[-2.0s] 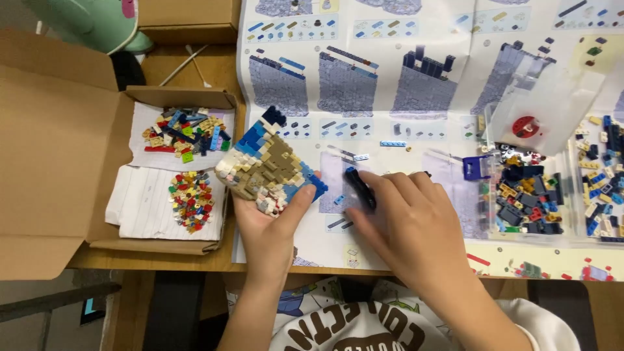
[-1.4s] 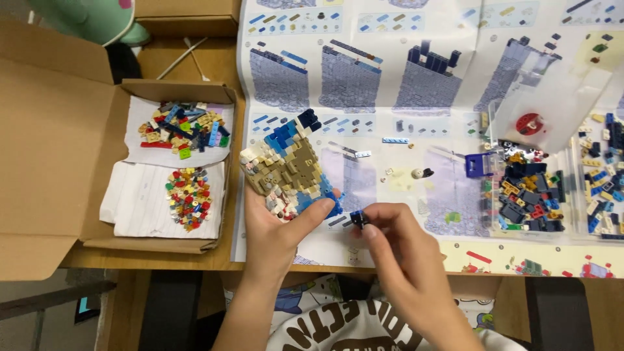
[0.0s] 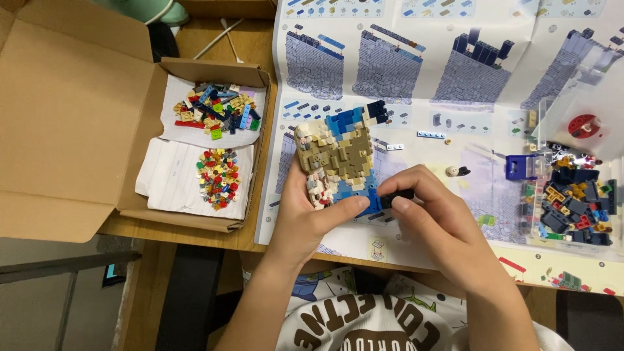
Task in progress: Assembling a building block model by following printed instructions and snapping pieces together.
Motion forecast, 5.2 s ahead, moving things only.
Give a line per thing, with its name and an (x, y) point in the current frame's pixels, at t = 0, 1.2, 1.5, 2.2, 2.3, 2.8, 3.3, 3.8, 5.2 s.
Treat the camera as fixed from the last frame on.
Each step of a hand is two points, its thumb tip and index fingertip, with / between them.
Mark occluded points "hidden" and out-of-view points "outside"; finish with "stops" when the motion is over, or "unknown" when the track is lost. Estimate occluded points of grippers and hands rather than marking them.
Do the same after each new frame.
tan, blue and white block model: (338, 161) (318, 159) (330, 163) (349, 108) (347, 105) (346, 104) (339, 110) (354, 115) (358, 121)
black brick separator tool: (395, 200) (438, 197) (420, 200) (420, 149) (416, 150) (420, 150) (410, 147) (405, 147) (391, 167)
left hand: (363, 199)/(335, 145) (344, 195)/(310, 144) (367, 196)/(334, 142) (384, 134)/(346, 88) (382, 129)/(346, 86) (376, 126)/(339, 83) (366, 140)/(331, 92) (374, 146)/(350, 96) (373, 163)/(362, 110)
right hand: (401, 199)/(378, 194) (449, 199)/(431, 192) (433, 198)/(405, 194) (418, 151)/(407, 155) (415, 152)/(402, 157) (425, 150)/(405, 155) (410, 157)/(394, 141) (403, 163)/(400, 139) (404, 176)/(397, 160)

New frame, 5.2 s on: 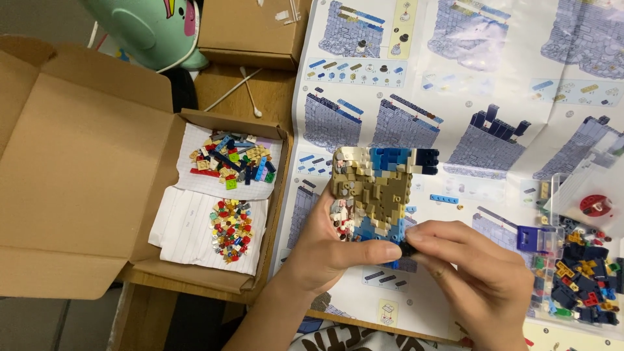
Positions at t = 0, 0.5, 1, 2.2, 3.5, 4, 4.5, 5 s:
tan, blue and white block model: (375, 198) (387, 211) (351, 181) (354, 175) (341, 169) (334, 171) stops
black brick separator tool: (407, 249) (415, 268) (425, 252) (437, 283) stops
small blue brick: (380, 252) (380, 252) (380, 252) (380, 252) hidden (401, 195) (393, 202) (395, 202)
left hand: (391, 250)/(378, 182) (397, 266)/(393, 192) (374, 221)/(342, 164) (385, 212)/(347, 154) (374, 206)/(340, 158) (371, 205)/(331, 152) (374, 211)/(335, 162) (378, 215)/(341, 167)
right hand: (419, 255)/(413, 240) (427, 266)/(417, 253) (443, 264)/(431, 242) (397, 226)/(405, 198) (385, 254)/(383, 240) (407, 207)/(411, 187) (398, 219)/(400, 197) (401, 216)/(401, 201)

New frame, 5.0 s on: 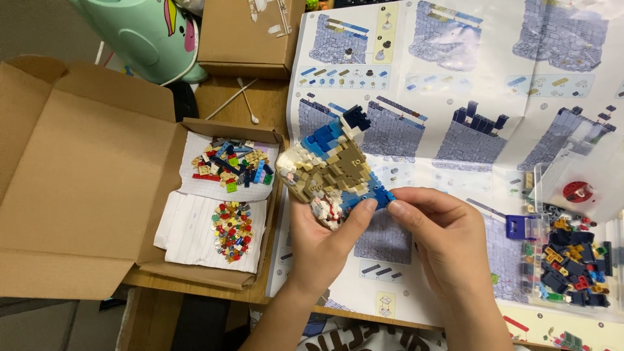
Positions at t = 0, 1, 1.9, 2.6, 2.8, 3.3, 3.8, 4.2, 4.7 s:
tan, blue and white block model: (330, 171) (334, 174) (335, 169) (337, 173) (337, 175) (342, 177) (343, 178) (346, 180) (348, 180)
left hand: (370, 205)/(335, 164) (370, 207)/(334, 166) (373, 205)/(337, 158) (372, 207)/(343, 166) (370, 207)/(340, 165) (372, 208)/(340, 163) (373, 209)/(347, 164) (375, 210)/(347, 167) (375, 209)/(344, 162)
right hand: (394, 208)/(394, 194) (385, 210)/(388, 205) (390, 211)/(391, 203) (391, 211)/(390, 203) (389, 213)/(389, 204) stops

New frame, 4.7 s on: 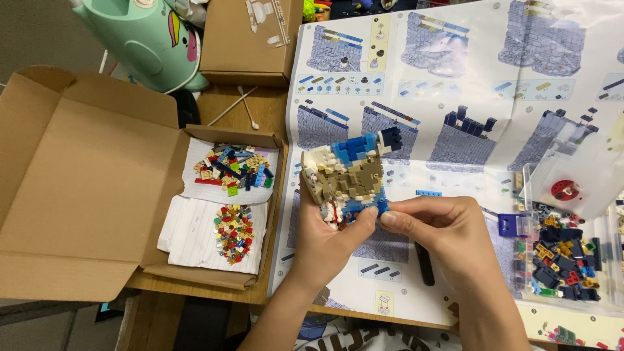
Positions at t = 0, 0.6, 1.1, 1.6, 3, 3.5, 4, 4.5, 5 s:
tan, blue and white block model: (346, 181) (322, 165) (305, 163) (291, 165) (332, 172) stops
black brick separator tool: (425, 264) (425, 264) (425, 264) (430, 263) (588, 250) stops
long light blue plate: (428, 193) (428, 193) (428, 193) (428, 193) (420, 174) (390, 181) (381, 191) (379, 192) (376, 193)
left hand: (373, 208)/(343, 164) (351, 193)/(322, 157) (342, 189)/(296, 153) (326, 183)/(276, 158) (354, 191)/(330, 163) (369, 200)/(333, 158) stops
right hand: (386, 219)/(386, 208) (364, 224)/(364, 176) (384, 252)/(404, 202) (426, 274)/(433, 255) (427, 183)/(426, 178) (396, 197)/(394, 176) (390, 206)/(389, 186) (387, 207)/(389, 189) (384, 208)/(384, 192)

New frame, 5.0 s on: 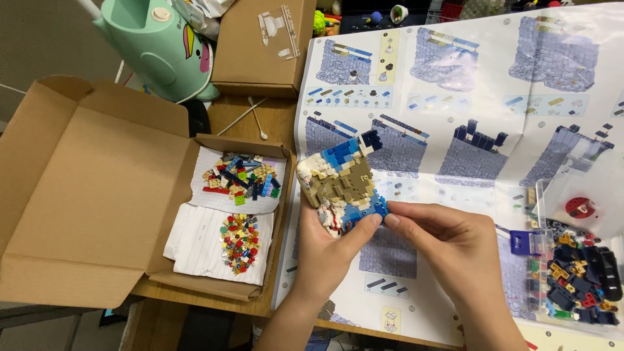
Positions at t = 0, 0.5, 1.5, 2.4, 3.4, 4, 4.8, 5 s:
left hand: (376, 217)/(342, 172) (379, 221)/(345, 176) (381, 226)/(351, 181) (380, 226)/(351, 180) (381, 225)/(352, 180) (379, 226)/(353, 181) (380, 224)/(349, 176) (377, 225)/(345, 176)

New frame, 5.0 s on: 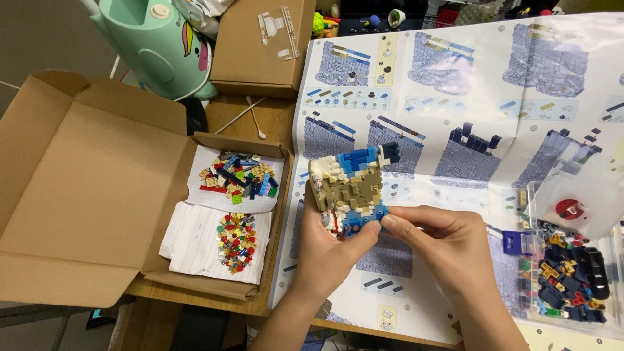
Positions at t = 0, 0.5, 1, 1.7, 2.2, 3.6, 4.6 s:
tan, blue and white block model: (348, 192) (344, 187) (356, 176) (363, 184) (375, 181) (376, 157) (340, 158)
left hand: (375, 224)/(343, 176) (377, 220)/(349, 177) (362, 209)/(356, 168) (373, 222)/(369, 185) (354, 203)/(359, 180) (361, 179)/(360, 172) (335, 175)/(323, 186)
right hand: (387, 224)/(388, 210) (389, 222)/(386, 209) (357, 238)/(404, 167) (378, 236)/(403, 178) (389, 231)/(414, 165) (391, 209)/(423, 141) (402, 221)/(400, 208)

